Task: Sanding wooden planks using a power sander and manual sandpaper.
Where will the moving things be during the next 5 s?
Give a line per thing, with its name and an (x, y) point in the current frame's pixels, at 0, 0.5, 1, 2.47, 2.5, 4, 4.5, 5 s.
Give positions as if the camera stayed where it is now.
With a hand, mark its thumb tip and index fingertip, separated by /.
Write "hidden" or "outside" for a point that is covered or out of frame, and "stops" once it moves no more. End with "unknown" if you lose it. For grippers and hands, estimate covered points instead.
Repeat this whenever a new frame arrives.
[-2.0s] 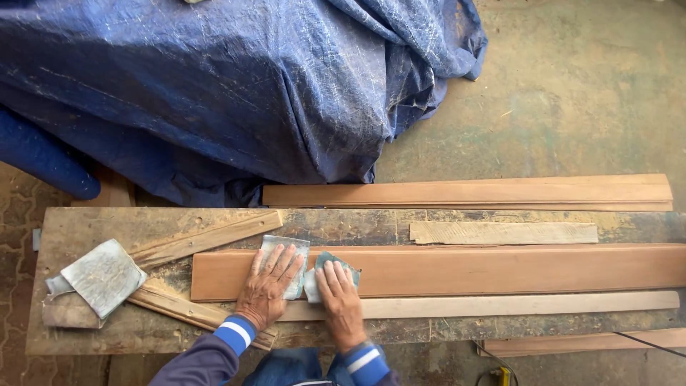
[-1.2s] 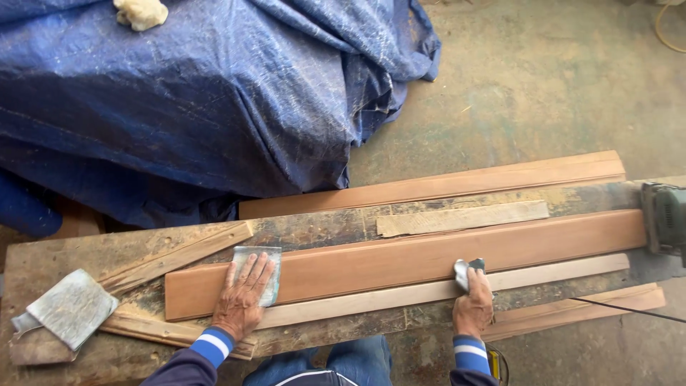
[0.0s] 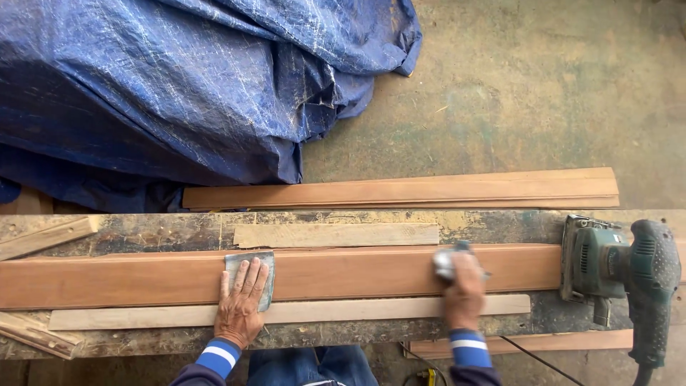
square pale blue-grey sandpaper: (250, 280) (248, 279) (248, 283) (245, 277) (244, 277) hidden hidden (236, 277)
folded teal and grey sandpaper: (456, 263) (427, 276) (392, 291) (346, 294) (355, 292) (483, 272) (512, 262) (515, 252)
right hand: (456, 269)/(455, 254) (429, 285)/(430, 265) (400, 298)/(393, 279) (358, 303)/(351, 283) (358, 305)/(349, 285) (475, 274)/(486, 268) (514, 267)/(515, 260) (512, 263)/(520, 248)

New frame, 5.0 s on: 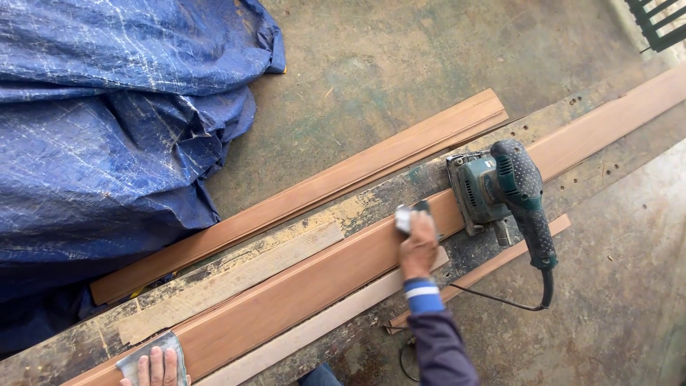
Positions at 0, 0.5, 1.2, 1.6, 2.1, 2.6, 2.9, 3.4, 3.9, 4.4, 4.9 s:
square pale blue-grey sandpaper: (153, 361) (133, 372) outside outside outside outside outside outside outside outside hidden
folded teal and grey sandpaper: (413, 218) (369, 237) (317, 273) (194, 345) (175, 351) (158, 357) (197, 333) (206, 333) (225, 331) (272, 288) (380, 258)
left hand: (189, 373)/(168, 349) (170, 379)/(148, 355) outside outside outside outside outside outside outside outside/(110, 376) unknown
right hand: (414, 228)/(416, 212) (375, 248)/(373, 229) (307, 281)/(303, 268) (204, 351)/(188, 333) (187, 358)/(167, 342) (170, 361)/(151, 348) (206, 337)/(202, 321) (214, 333)/(217, 320) (230, 336)/(231, 322) (279, 305)/(279, 287) (386, 271)/(379, 251)

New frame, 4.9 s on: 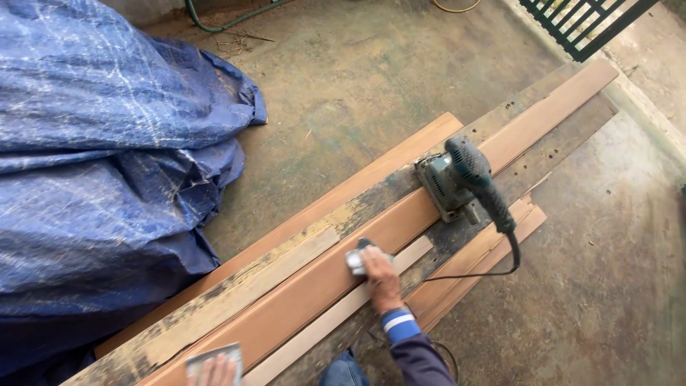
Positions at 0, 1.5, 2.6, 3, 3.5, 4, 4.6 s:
square pale blue-grey sandpaper: hidden (415, 211) (236, 333) stops
folded teal and grey sandpaper: (363, 257) (447, 247) (305, 280) (331, 253) (346, 245) (367, 256) (400, 225)
right hand: (371, 268)/(362, 251) (453, 260)/(447, 236) (318, 277)/(308, 262) (337, 252)/(334, 240) (354, 249)/(349, 236) (369, 257)/(373, 243) (387, 237)/(392, 226)

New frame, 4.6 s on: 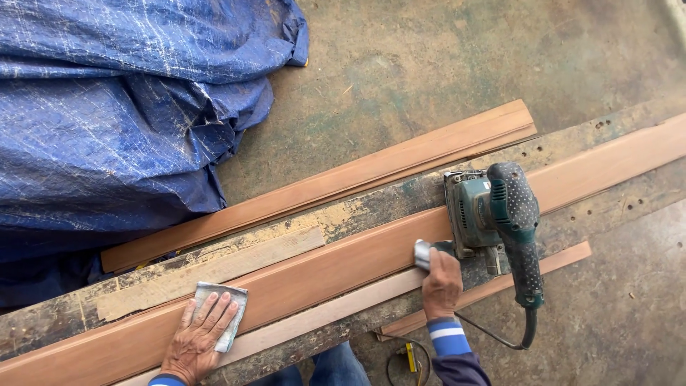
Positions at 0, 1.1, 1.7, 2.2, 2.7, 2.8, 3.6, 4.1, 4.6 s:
square pale blue-grey sandpaper: (219, 314) (219, 313) (220, 314) (219, 316) (220, 318) (221, 319) (222, 322) (223, 317) (274, 301)
folded teal and grey sandpaper: (432, 254) (434, 249) (375, 282) (396, 268) (389, 248) (425, 236) (347, 293) (368, 285) (400, 296)
left hand: (226, 333)/(234, 304) (228, 333)/(235, 304) (228, 333)/(234, 303) (227, 334)/(235, 305) (229, 337)/(235, 307) (229, 338)/(235, 308) (230, 341)/(238, 310) (231, 337)/(239, 306) (266, 301)/(287, 303)
right hand: (413, 262)/(423, 252) (415, 262)/(420, 250) (384, 282)/(384, 268) (394, 277)/(393, 263) (379, 260)/(382, 245) (407, 243)/(409, 233) (356, 293)/(352, 277) (378, 288)/(374, 274) (408, 289)/(403, 282)

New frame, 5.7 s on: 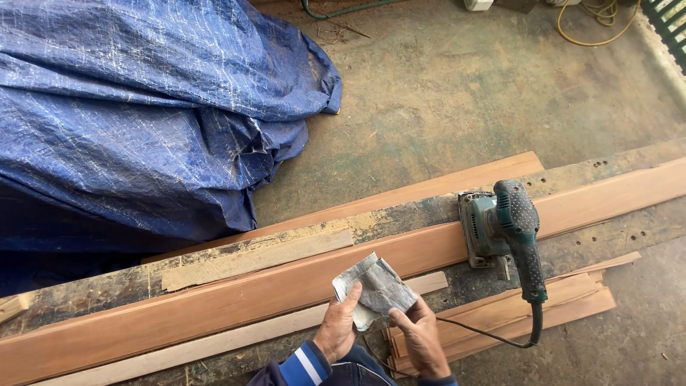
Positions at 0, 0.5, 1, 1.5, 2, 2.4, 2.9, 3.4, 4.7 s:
square pale blue-grey sandpaper: (359, 289) (374, 281) (370, 290) (372, 293) (294, 254) (274, 277) stops
folded teal and grey sandpaper: (387, 289) (393, 324) (382, 306) (387, 312) (423, 294) (397, 250) (382, 250) (369, 249) (407, 239)
left hand: (356, 282)/(369, 276) (369, 284)/(379, 297) (370, 288)/(377, 285) (374, 288)/(389, 294) (299, 269)/(299, 244) (266, 299)/(284, 268) (265, 302)/(282, 270) (266, 300)/(284, 268) (273, 299)/(283, 269)
right hand: (394, 306)/(395, 290) (411, 314)/(405, 307) (386, 333)/(384, 295) (370, 328)/(390, 289) (429, 290)/(423, 283) (395, 258)/(395, 247) (383, 258)/(383, 243) (373, 253)/(376, 237) (405, 250)/(397, 235)

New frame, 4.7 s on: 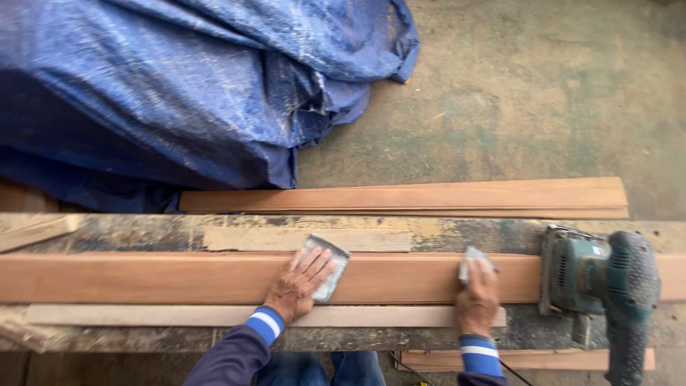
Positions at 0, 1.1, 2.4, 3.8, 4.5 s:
square pale blue-grey sandpaper: (323, 267) (173, 276) (174, 275) (223, 279) (217, 278)
folded teal and grey sandpaper: (475, 266) (302, 276) (287, 273) (392, 296) (399, 305)
left hand: (315, 287)/(334, 261) (164, 298)/(184, 269) (164, 299)/(184, 266) (224, 302)/(235, 269) (229, 298)/(227, 266)
right hand: (469, 278)/(464, 258) (311, 290)/(298, 267) (282, 282)/(286, 262) (394, 312)/(376, 290) (404, 323)/(386, 295)

